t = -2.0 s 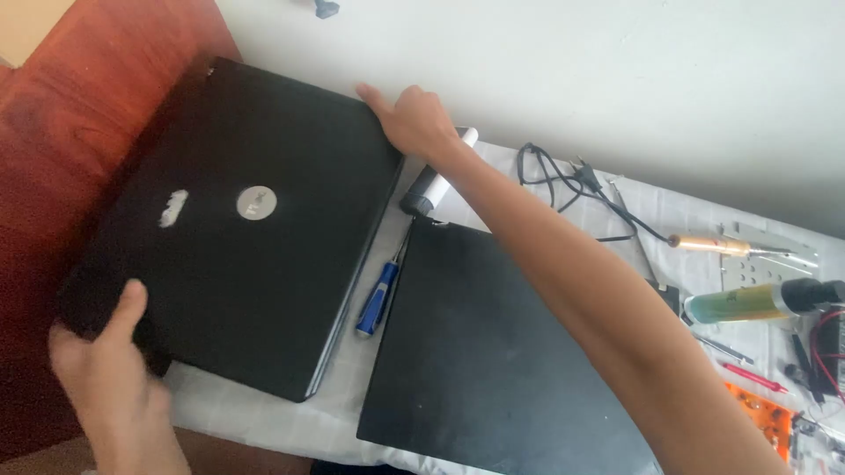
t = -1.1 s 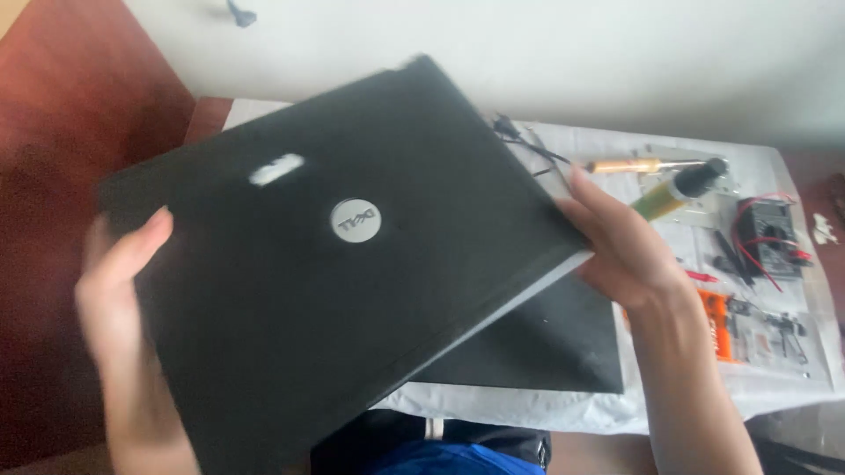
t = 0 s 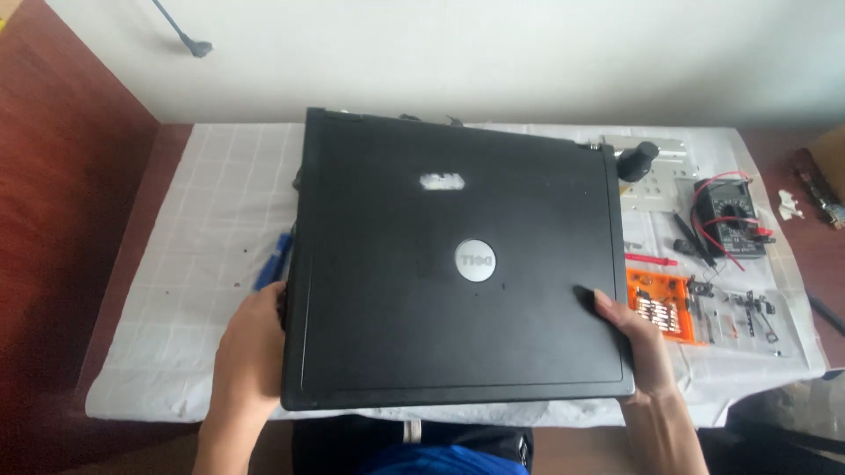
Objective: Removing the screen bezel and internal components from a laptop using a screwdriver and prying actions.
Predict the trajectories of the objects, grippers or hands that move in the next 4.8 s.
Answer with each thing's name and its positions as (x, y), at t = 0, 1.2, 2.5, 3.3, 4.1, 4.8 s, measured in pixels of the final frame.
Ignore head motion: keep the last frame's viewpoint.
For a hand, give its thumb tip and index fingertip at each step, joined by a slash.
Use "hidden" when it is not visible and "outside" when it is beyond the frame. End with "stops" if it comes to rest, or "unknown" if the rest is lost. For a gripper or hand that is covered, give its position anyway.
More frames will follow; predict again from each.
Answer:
black Dell laptop: (456, 261) (473, 288) (446, 317) (439, 275) stops
plain black ThinkPad laptop: hidden (257, 284) (137, 229) (151, 232) stops
white cleaning brush with dark end: (321, 153) (321, 153) (321, 153) (321, 153) (308, 114) (299, 144)
left hand: (301, 316)/(297, 290) (301, 275)/(305, 225) (106, 304)/(87, 304) (91, 300)/(86, 340) (320, 146)/(304, 133) (290, 184)/(284, 170)
right hand: (600, 298)/(579, 298) (644, 334)/(619, 319) (568, 331)/(552, 342) (551, 289)/(535, 300) (540, 265)/(567, 324) (536, 278)/(584, 329)

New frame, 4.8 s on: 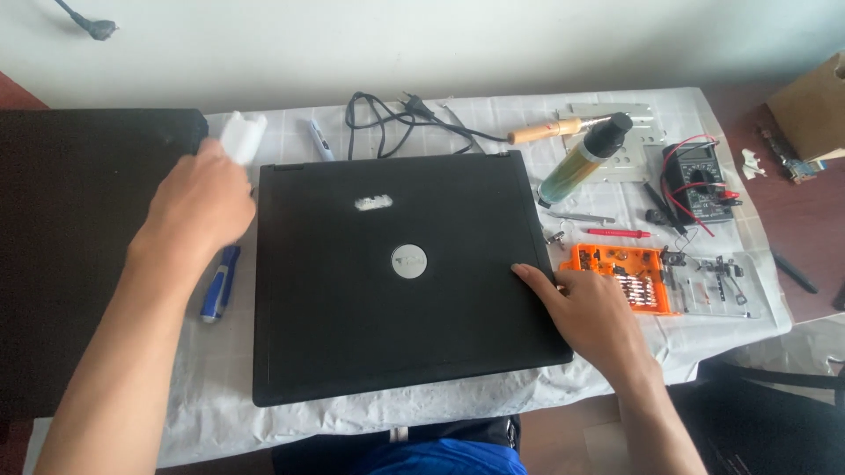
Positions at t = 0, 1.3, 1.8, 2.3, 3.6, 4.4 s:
black Dell laptop: (408, 274) (405, 280) (399, 281) (397, 282) (402, 290) (400, 297)
white cleaning brush with dark end: (239, 142) (222, 184) stops
left hand: (233, 190)/(224, 174) (287, 293)/(258, 238) (291, 303)/(277, 249) (345, 427)/(379, 307) (342, 414)/(381, 307) (347, 347)/(385, 332)
right hand: (516, 269)/(569, 317) (572, 243)/(538, 222) (536, 256)/(535, 222) (565, 261)/(530, 227) (514, 390)/(497, 321) (702, 332)/(604, 239)

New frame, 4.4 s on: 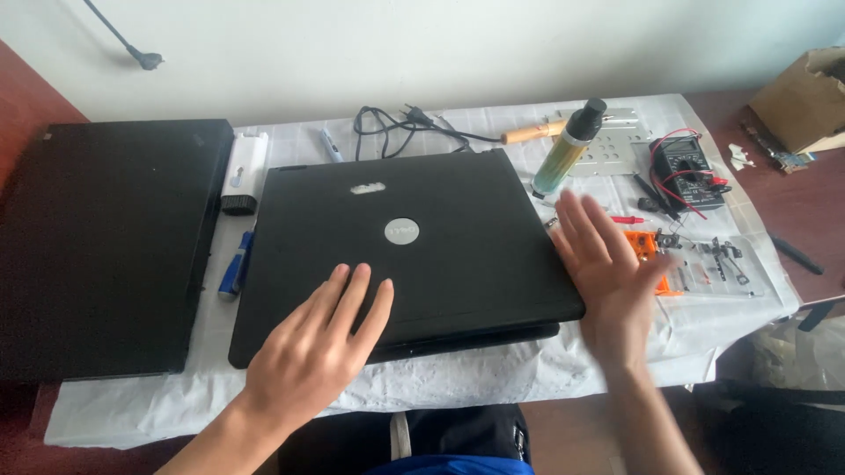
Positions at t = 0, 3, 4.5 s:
black Dell laptop: (401, 253) (393, 183) (393, 166)
left hand: (354, 309)/(388, 287) (372, 1)/outside (360, 100)/outside
right hand: (674, 260)/(586, 199) (552, 241)/(524, 221) (545, 234)/(521, 221)

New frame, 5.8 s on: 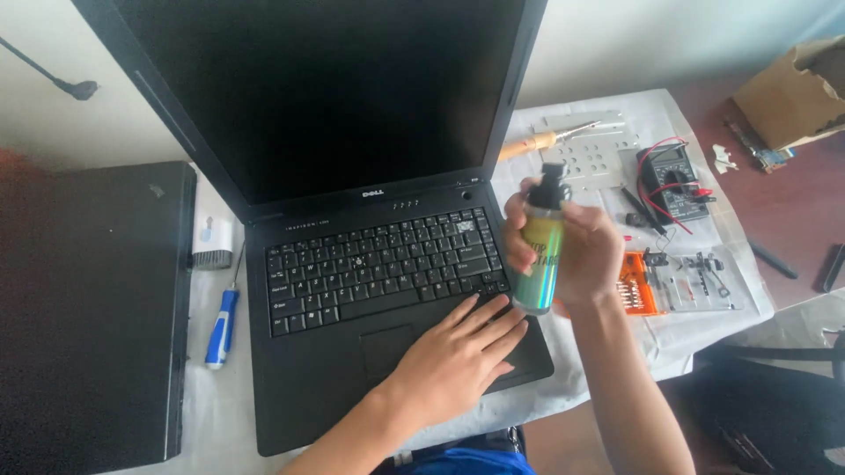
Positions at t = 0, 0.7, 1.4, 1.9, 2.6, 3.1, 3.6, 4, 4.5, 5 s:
green-yellow spray bottle with black cap: (539, 244) (532, 213) (519, 211) (583, 184) (548, 170) stops
blue-handled screwdriver: (223, 323) (223, 323) (223, 323) (223, 323) (223, 323) (223, 323) (223, 323) (223, 323) (234, 302) (429, 192)
left hand: (509, 370)/(523, 329) (519, 361)/(525, 326) (523, 362)/(524, 330) (520, 365)/(522, 327) (515, 358)/(524, 325) (517, 365)/(526, 327) (517, 362)/(524, 327) (461, 328)/(464, 303) (227, 327)/(220, 310) (442, 197)/(439, 151)
right hand: (566, 209)/(528, 196) (501, 188)/(538, 237) (510, 177)/(507, 222) (624, 146)/(580, 158) (568, 149)/(581, 125) (591, 6)/(525, 9) (584, 129)/(551, 99) (547, 127)/(542, 116) (418, 280)/(416, 272) (473, 216)/(471, 195)

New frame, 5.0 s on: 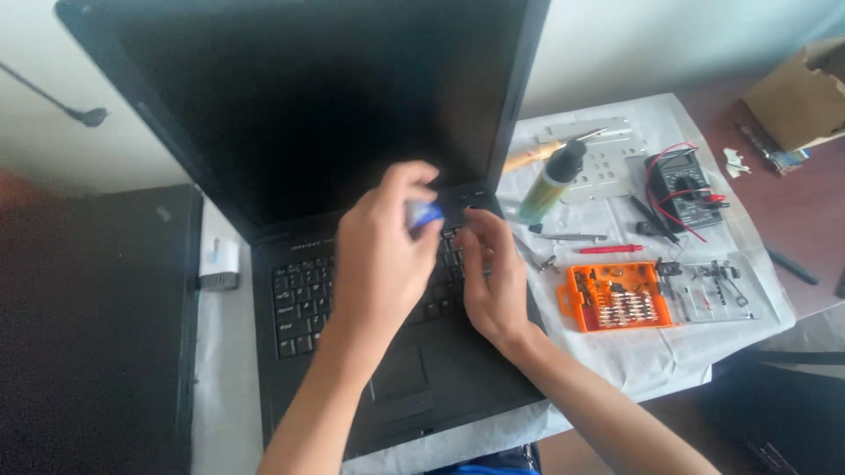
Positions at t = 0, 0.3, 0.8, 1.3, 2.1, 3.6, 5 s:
blue-handled screwdriver: (422, 215) (469, 190) (507, 225) (516, 223) (472, 183) (510, 227) (241, 338)
left hand: (437, 219)/(432, 173) (482, 192)/(475, 168) (508, 223)/(516, 202) (510, 221)/(525, 200) (482, 193)/(476, 150) (515, 220)/(528, 202) (245, 346)/(231, 323)
right hand: (471, 235)/(468, 213) (457, 247)/(451, 242) (529, 217)/(520, 199) (518, 221)/(514, 199) (519, 215)/(503, 200) (501, 226)/(499, 181) (456, 250)/(453, 248)

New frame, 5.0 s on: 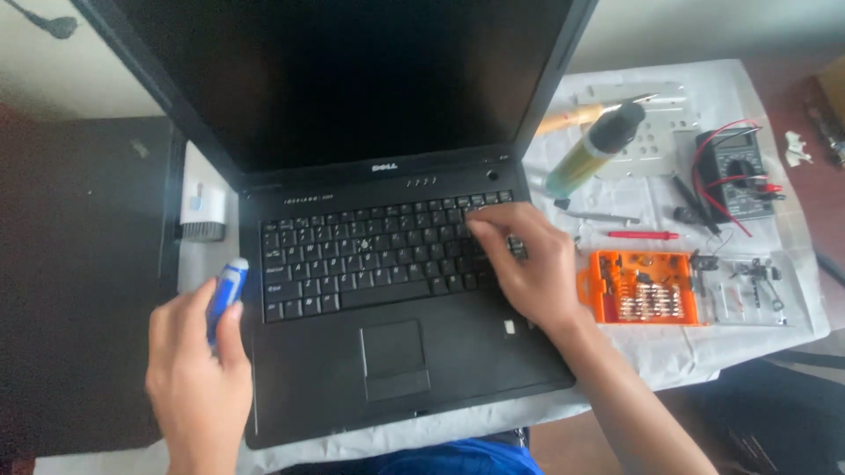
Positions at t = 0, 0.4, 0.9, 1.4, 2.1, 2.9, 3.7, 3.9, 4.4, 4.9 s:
blue-handled screwdriver: (226, 298) (221, 281) stops
left hand: (230, 306)/(214, 280) (291, 316)/(285, 291) (275, 340)/(245, 313) (277, 340)/(245, 311) (267, 332)/(237, 300) (263, 330)/(236, 300) (265, 335)/(239, 299) (275, 331)/(229, 291) (329, 312)/(291, 270) (432, 212)/(427, 184)
right hand: (476, 221)/(473, 218) (504, 222)/(491, 226) (548, 306)/(552, 285) (531, 302)/(545, 293) (535, 300)/(554, 286) (535, 297)/(553, 285) (554, 290)/(555, 273) (551, 289)/(562, 259) (537, 273)/(543, 253) (468, 210)/(474, 204)

